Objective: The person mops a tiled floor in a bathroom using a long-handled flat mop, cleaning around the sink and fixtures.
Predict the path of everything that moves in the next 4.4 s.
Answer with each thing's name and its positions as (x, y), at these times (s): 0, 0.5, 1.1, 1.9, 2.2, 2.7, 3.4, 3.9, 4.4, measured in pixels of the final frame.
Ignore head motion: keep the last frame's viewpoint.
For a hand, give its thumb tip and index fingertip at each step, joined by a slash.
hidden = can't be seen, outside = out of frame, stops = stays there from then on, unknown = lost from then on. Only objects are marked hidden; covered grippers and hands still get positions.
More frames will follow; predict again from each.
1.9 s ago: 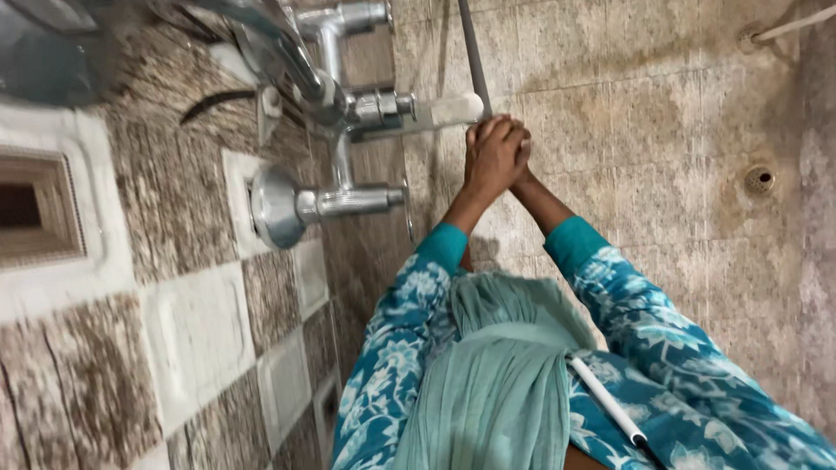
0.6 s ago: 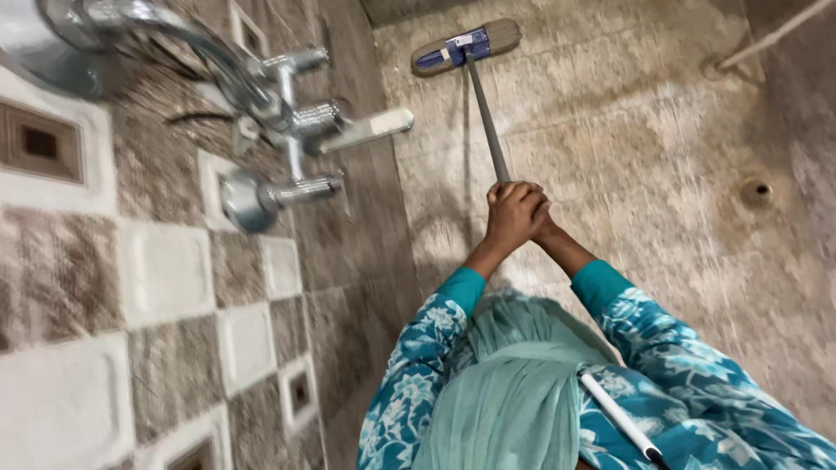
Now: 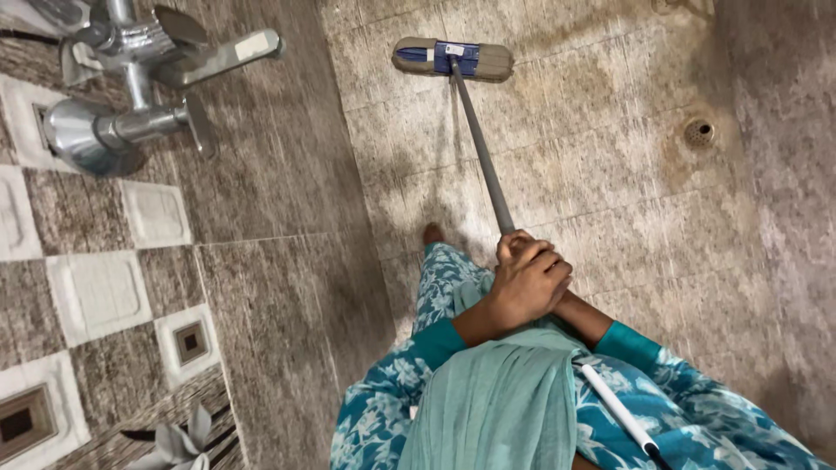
long-handled flat mop with grey pole and blue head: (475, 133) (473, 42) (472, 2) (531, 119) (534, 91) outside (548, 21) outside (590, 75)
left hand: (572, 280)/(567, 269) (531, 157)/(526, 148) (527, 108)/(521, 104) (649, 264)/(644, 243) (634, 247)/(633, 232) (555, 105)/(551, 98) (622, 155)/(625, 147) (654, 140)/(658, 125) (638, 218)/(646, 209)
right hand: (529, 246)/(513, 237) (502, 133)/(487, 129) (496, 93)/(481, 92) (577, 240)/(559, 231) (560, 218)/(544, 211) (519, 89)/(505, 90) (572, 162)/(559, 160) (593, 154)/(581, 152) (593, 185)/(578, 181)

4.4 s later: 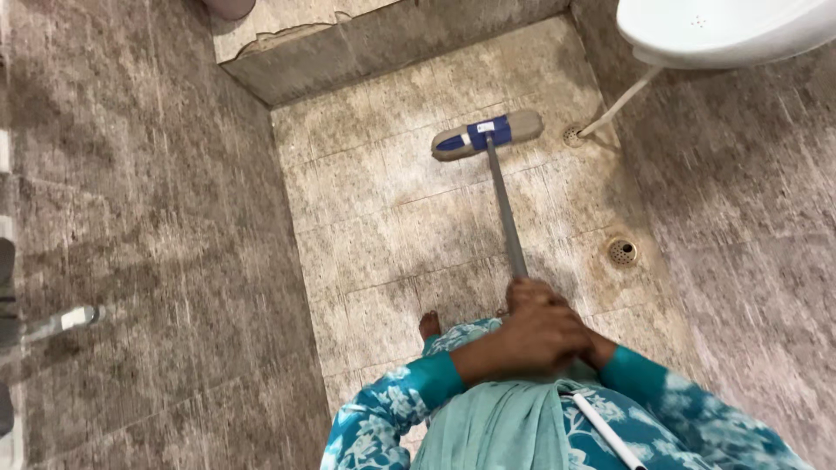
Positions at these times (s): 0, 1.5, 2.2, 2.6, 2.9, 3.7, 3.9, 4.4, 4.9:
long-handled flat mop with grey pole and blue head: (502, 196) (538, 389) (541, 339) (570, 448) (572, 464) (585, 422) (591, 446) (572, 357) (607, 469)
left hand: (565, 333)/(571, 323) outside outside/(572, 448) outside outside outside outside outside outside
right hand: (527, 294)/(519, 287) (547, 457)/(536, 433) (529, 419)/(520, 398) outside outside outside outside (578, 469)/(567, 437) outside

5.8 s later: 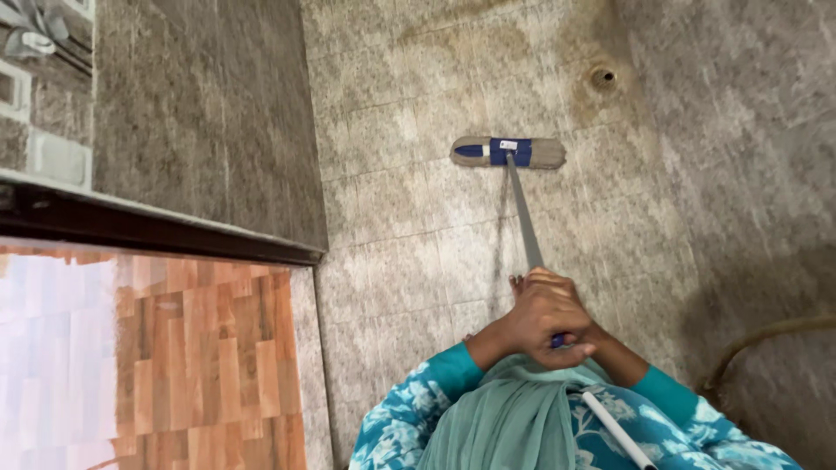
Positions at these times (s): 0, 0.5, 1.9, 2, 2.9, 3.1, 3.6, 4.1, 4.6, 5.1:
long-handled flat mop with grey pole and blue head: (519, 200) (517, 139) (502, 132) (501, 135) (493, 173) (484, 137) (485, 163) (470, 119) (477, 155) (453, 125)
left hand: (592, 353)/(562, 338) (581, 250)/(567, 248) (576, 224)/(565, 224) (571, 228)/(561, 228) (590, 286)/(576, 268) (573, 228)/(566, 219) (603, 246)/(592, 240) (560, 200)/(556, 187) (605, 242)/(590, 241) (550, 207)/(543, 202)
right hand: (523, 302)/(529, 299) (532, 236)/(539, 236) (525, 210)/(518, 219) (516, 204)/(511, 209) (526, 251)/(523, 250) (516, 209)/(511, 208) (536, 243)/(534, 237) (503, 197)/(506, 190) (509, 227)/(529, 226) (492, 195)/(503, 192)

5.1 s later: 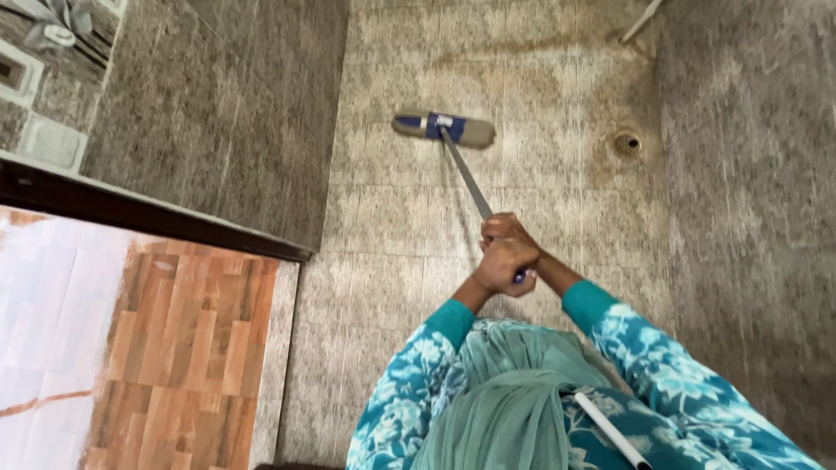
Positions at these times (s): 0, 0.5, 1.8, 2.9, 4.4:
long-handled flat mop with grey pole and blue head: (461, 164) (469, 214) (458, 188) (452, 172) (426, 206)
left hand: (533, 275)/(527, 267) (563, 347)/(548, 335) (540, 308)/(530, 296) (512, 284)/(511, 272) (518, 299)/(515, 286)
right hand: (483, 241)/(495, 242) (502, 309)/(504, 303) (499, 285)/(493, 272) (477, 263)/(480, 257) (475, 283)/(475, 272)

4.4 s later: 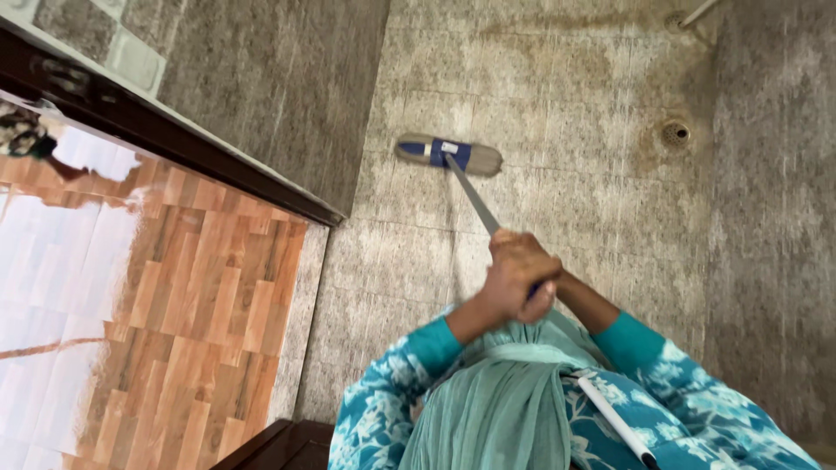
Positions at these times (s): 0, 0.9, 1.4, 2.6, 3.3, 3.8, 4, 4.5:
long-handled flat mop with grey pole and blue head: (468, 188) (456, 184) (454, 178) (434, 129) (438, 174) (442, 111) (448, 135) (448, 128)
left hand: (552, 292)/(549, 279) (555, 288)/(543, 279) (518, 301)/(512, 271) (497, 263)/(493, 250) (477, 239)/(490, 240) (459, 198)/(476, 194) (464, 199)/(486, 196) (482, 187)/(486, 195)
right hand: (503, 273)/(503, 262) (504, 269)/(497, 252) (477, 259)/(474, 236) (438, 194)/(438, 183) (449, 302)/(457, 302) (450, 193)/(459, 195) (454, 230)/(458, 227) (457, 215)/(472, 221)

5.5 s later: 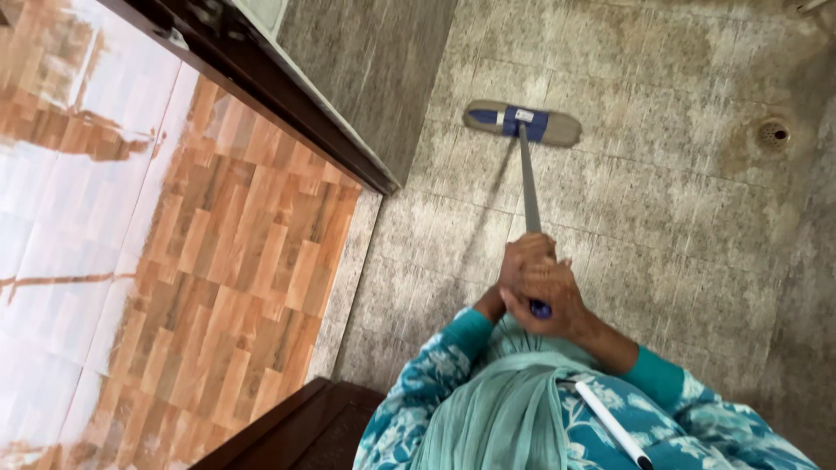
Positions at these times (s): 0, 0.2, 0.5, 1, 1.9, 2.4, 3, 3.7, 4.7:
long-handled flat mop with grey pole and blue head: (528, 174) (530, 191) (529, 165) (548, 91) (554, 171) (554, 121) (556, 193) (568, 129) (570, 119)
left hand: (565, 263)/(553, 259) (569, 285)/(551, 284) (563, 261)/(547, 263) (540, 208)/(527, 188) (599, 309)/(614, 291) (561, 233)/(564, 222) (592, 347)/(591, 332) (580, 247)/(580, 238) (594, 235)/(588, 223)
right hand: (508, 289)/(518, 292) (506, 319)/(529, 328) (515, 290)/(525, 297) (523, 186)/(530, 182) (535, 280)/(532, 268) (516, 225)/(515, 215) (537, 312)/(529, 290) (540, 223)/(533, 213) (553, 210)/(548, 198)

